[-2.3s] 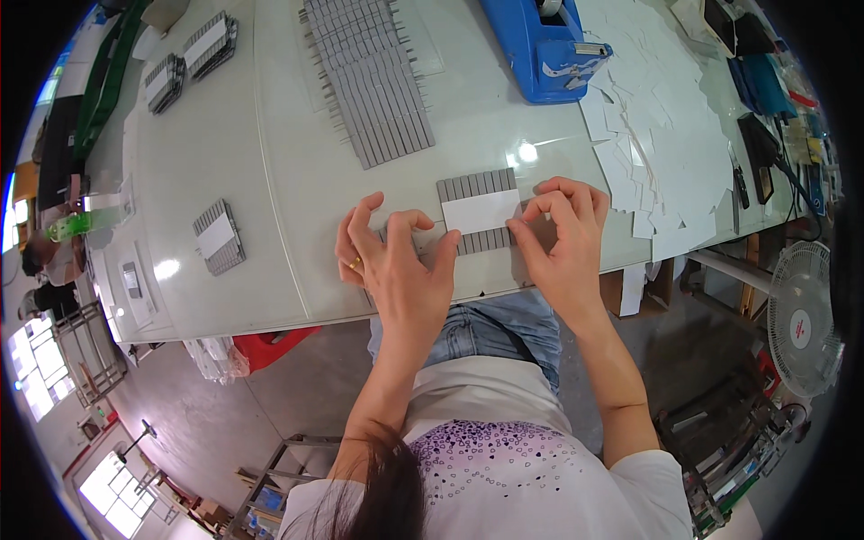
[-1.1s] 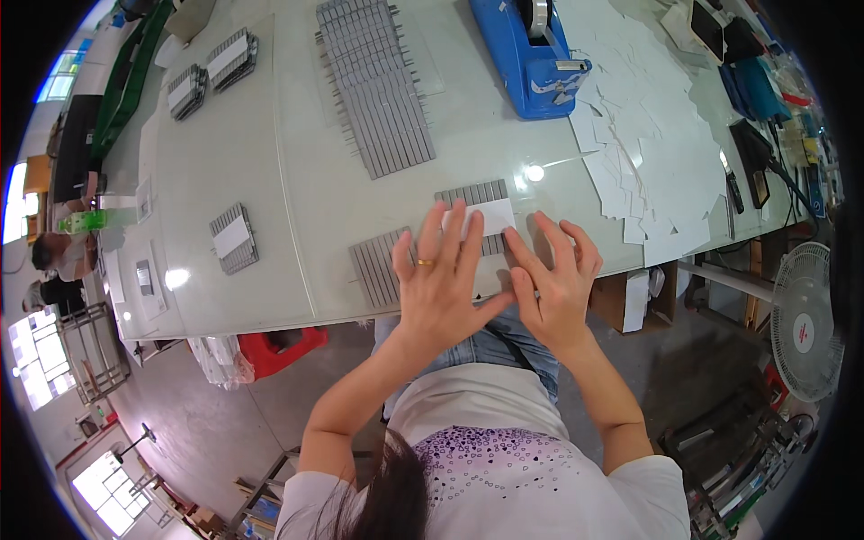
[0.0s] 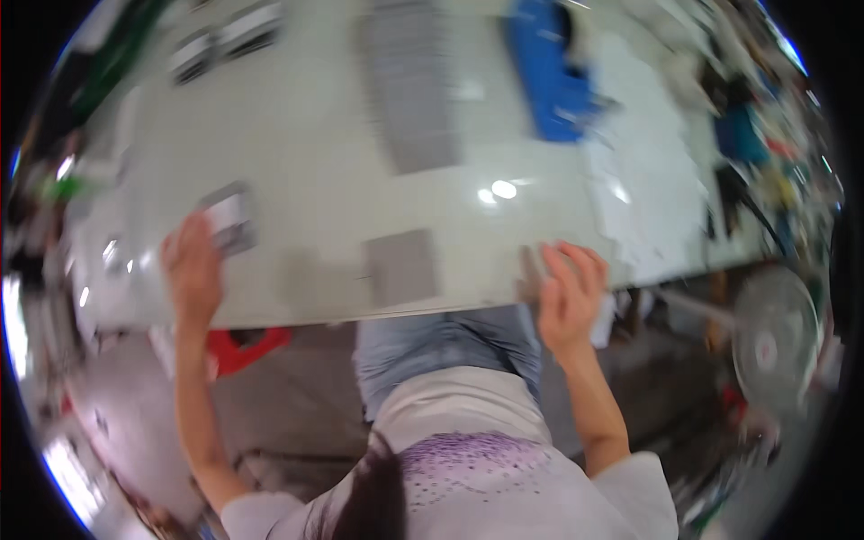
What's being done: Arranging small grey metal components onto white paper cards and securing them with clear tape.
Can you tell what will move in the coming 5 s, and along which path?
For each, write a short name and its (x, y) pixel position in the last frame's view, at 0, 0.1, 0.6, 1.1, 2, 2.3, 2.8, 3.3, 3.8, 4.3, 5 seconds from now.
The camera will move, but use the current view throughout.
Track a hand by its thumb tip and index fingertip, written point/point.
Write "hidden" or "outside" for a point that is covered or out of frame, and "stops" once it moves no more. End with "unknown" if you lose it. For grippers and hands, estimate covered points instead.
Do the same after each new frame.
white paper card: hidden hidden (616, 287) (409, 275) (396, 270) stops
clear tape strip: hidden hidden hidden hidden hidden (609, 117) (596, 131) (594, 149) (476, 305) (432, 328) (417, 283)
left hand: (211, 249)/(209, 217) (210, 269)/(203, 236) (366, 305)/(363, 276) (385, 311)/(375, 277) (393, 321)/(377, 277) (370, 313)/(366, 279) (575, 120)/(582, 124) (589, 126)/(587, 125) (453, 318)/(442, 307) (403, 350)/(395, 344) (394, 293)/(386, 300)
right hand: (559, 280)/(557, 252) (575, 285)/(586, 259) (626, 302)/(632, 292) (451, 265)/(454, 255) (496, 226)/(498, 215) (615, 129)/(612, 121) (611, 144)/(608, 145) (610, 166)/(613, 163) (498, 300)/(501, 296) (456, 321)/(467, 315) (445, 280)/(457, 281)

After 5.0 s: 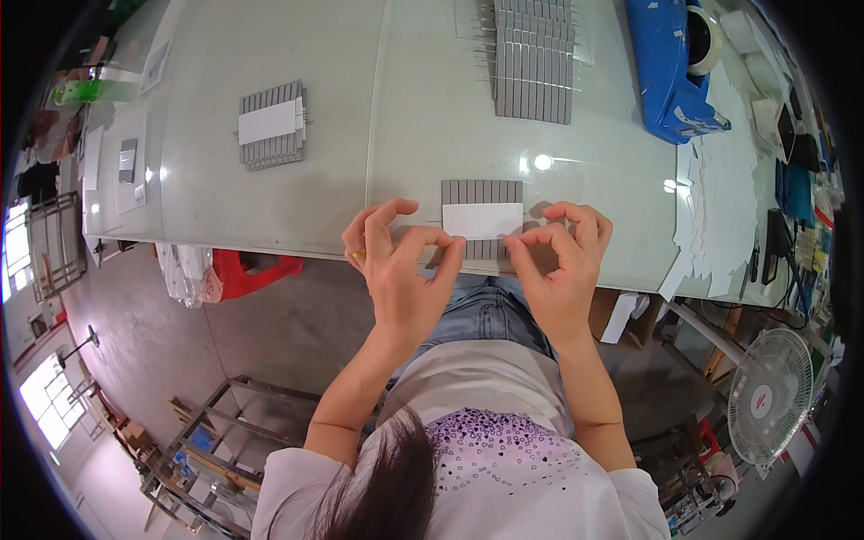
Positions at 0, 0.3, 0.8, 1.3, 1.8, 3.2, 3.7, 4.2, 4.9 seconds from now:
grey metal strip sheet: (482, 219) (482, 219) (482, 219) (482, 223) (484, 216) (487, 224) (510, 218) (527, 209) (555, 209)
white paper card: (482, 220) (482, 220) (482, 220) (482, 222) (477, 218) (492, 229) (519, 221) (538, 214) (569, 211)
black-handled knife: (756, 262) (756, 262) (756, 262) (756, 262) (756, 262) (756, 262) (756, 262) (747, 251) (609, 219)
left hand: (454, 245)/(445, 251) (454, 245)/(446, 251) (431, 260)/(420, 251) (439, 281)/(449, 263) (439, 274)/(451, 259) (477, 279)/(467, 218) (495, 286)/(487, 213) (496, 278)/(512, 223) (507, 252)/(554, 208)
right hand: (514, 243)/(528, 247) (515, 241)/(529, 243) (515, 264)/(508, 253) (484, 275)/(464, 267) (479, 267)/(458, 248) (524, 292)/(519, 247) (633, 247)/(641, 227) (740, 255)/(745, 250) (599, 220)/(611, 213)

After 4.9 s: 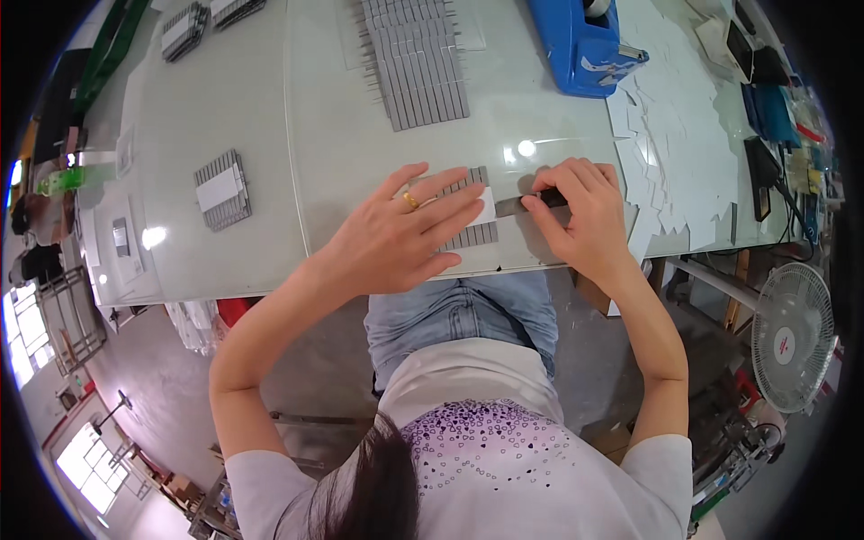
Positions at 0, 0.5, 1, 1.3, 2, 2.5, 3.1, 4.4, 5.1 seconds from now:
white paper card: (475, 208) (466, 205) (467, 204) (467, 204) (467, 204) (466, 204) (465, 201) (450, 212) (449, 208)
black-handled knife: (529, 202) (522, 208) (524, 209) (524, 208) (525, 209) (522, 209) (517, 222) (510, 289) (508, 281)
left hand: (447, 256)/(479, 204) (458, 266)/(486, 217) (453, 270)/(489, 215) (452, 271)/(488, 217) (453, 277)/(483, 219) (455, 280)/(480, 217) (461, 281)/(479, 218) (460, 285)/(482, 247) (461, 281)/(480, 240)
right hand: (534, 203)/(544, 193) (527, 209)/(538, 197) (530, 207)/(541, 200) (528, 207)/(539, 199) (528, 208)/(540, 199) (506, 222)/(537, 206) (497, 233)/(529, 215) (512, 264)/(500, 249) (516, 263)/(490, 235)

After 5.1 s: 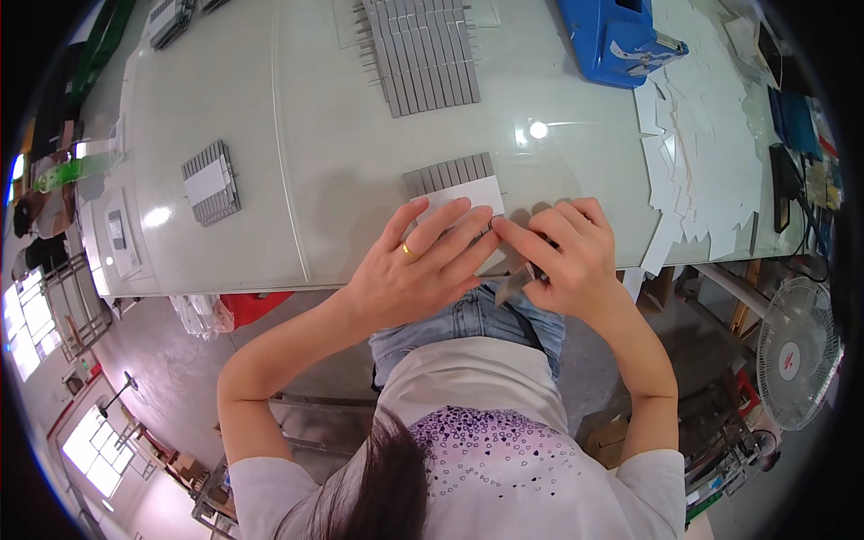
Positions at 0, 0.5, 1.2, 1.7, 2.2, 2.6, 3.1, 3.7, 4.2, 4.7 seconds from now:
grey metal strip sheet: (455, 198) (461, 200) (463, 236) (216, 176) (223, 180) (223, 186) (208, 189) stops
white paper card: (459, 198) (464, 198) (473, 245) (218, 173) (221, 179) (222, 187) (205, 192) stops
black-handled knife: (520, 281) (520, 272) (756, 224) (767, 230) stops
grey metal strip sheet: (433, 76) (433, 76) (433, 76) (433, 76) (433, 76) (433, 76) (433, 72) (458, 192) stops
white paper card: hidden hidden hidden hidden hidden hidden hidden hidden (536, 207) (467, 195)
left hand: (469, 275)/(492, 234) (471, 277)/(496, 236) (446, 269)/(460, 244) (222, 197)/(218, 169) (238, 210)/(205, 165) (248, 218)/(218, 141) (364, 250)/(353, 204) (412, 236)/(411, 201) (424, 243)/(421, 209) (431, 251)/(423, 211)
right hand: (529, 260)/(502, 230) (540, 256)/(510, 218) (752, 225)/(765, 227) (602, 208)/(600, 184) (537, 217)/(525, 195) (508, 202)/(497, 176) (470, 156)/(450, 116) (579, 277)/(611, 230) (576, 208)/(579, 198) (496, 182)/(499, 178)

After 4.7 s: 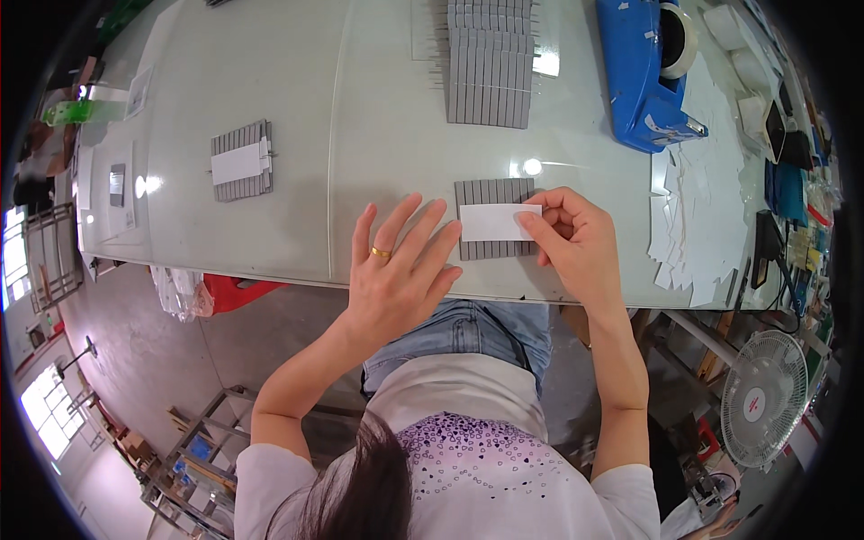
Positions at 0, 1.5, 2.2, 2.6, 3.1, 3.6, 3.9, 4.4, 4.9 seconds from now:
clear tape strip: hidden hidden hidden (673, 118) (669, 159) (638, 224) (499, 302) (505, 236) (503, 233)
left hand: (450, 268)/(453, 230) (483, 288)/(497, 263) (492, 288)/(509, 259) (654, 166)/(655, 166) (668, 135)/(663, 134) (635, 212)/(626, 193) (470, 310)/(460, 301) (475, 244)/(465, 244) (473, 242)/(464, 248)
right hand: (525, 215)/(526, 212) (519, 274)/(514, 265) (586, 236)/(585, 222) (682, 128)/(680, 128) (671, 190)/(672, 189) (645, 235)/(644, 235) (532, 295)/(540, 292) (529, 239)/(544, 239) (528, 238)/(542, 240)

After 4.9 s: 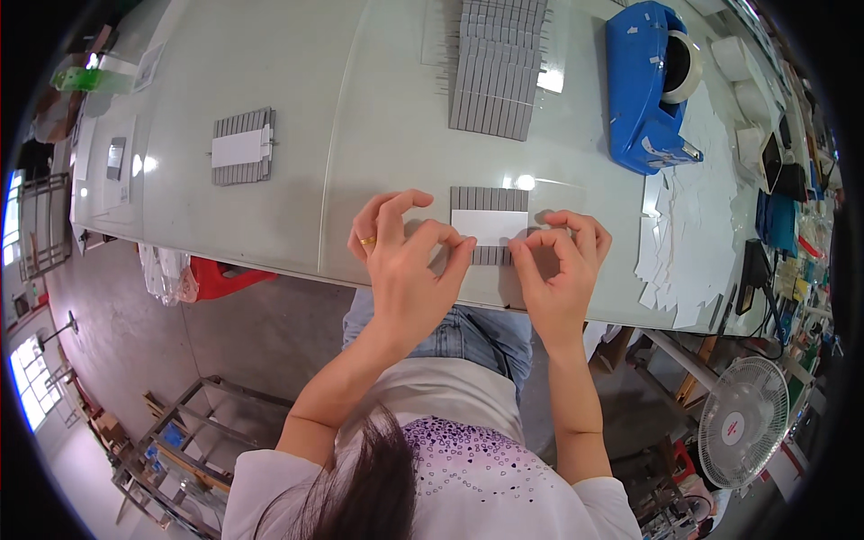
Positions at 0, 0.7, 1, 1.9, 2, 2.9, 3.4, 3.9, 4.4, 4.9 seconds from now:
grey metal strip sheet: (489, 225) (488, 228) (488, 226) (485, 226) (486, 226) (254, 145) (244, 147) stops
white paper card: (489, 227) (488, 229) (488, 228) (487, 228) (487, 228) (258, 142) (241, 148) stops
left hand: (462, 248)/(453, 253) (449, 249)/(435, 234) (443, 248)/(427, 227) (440, 250)/(421, 224) (458, 264)/(444, 222) (241, 166)/(247, 140) (276, 218)/(283, 188) (447, 264)/(453, 246) (444, 267)/(455, 250) (440, 267)/(453, 253)
right hand: (517, 248)/(531, 251) (517, 250)/(540, 245) (526, 250)/(545, 246) (514, 287)/(515, 248) (514, 288)/(519, 246) (549, 291)/(555, 250) (513, 257)/(521, 215) (505, 181)/(496, 141) (505, 182)/(494, 141) (496, 196)/(492, 153)

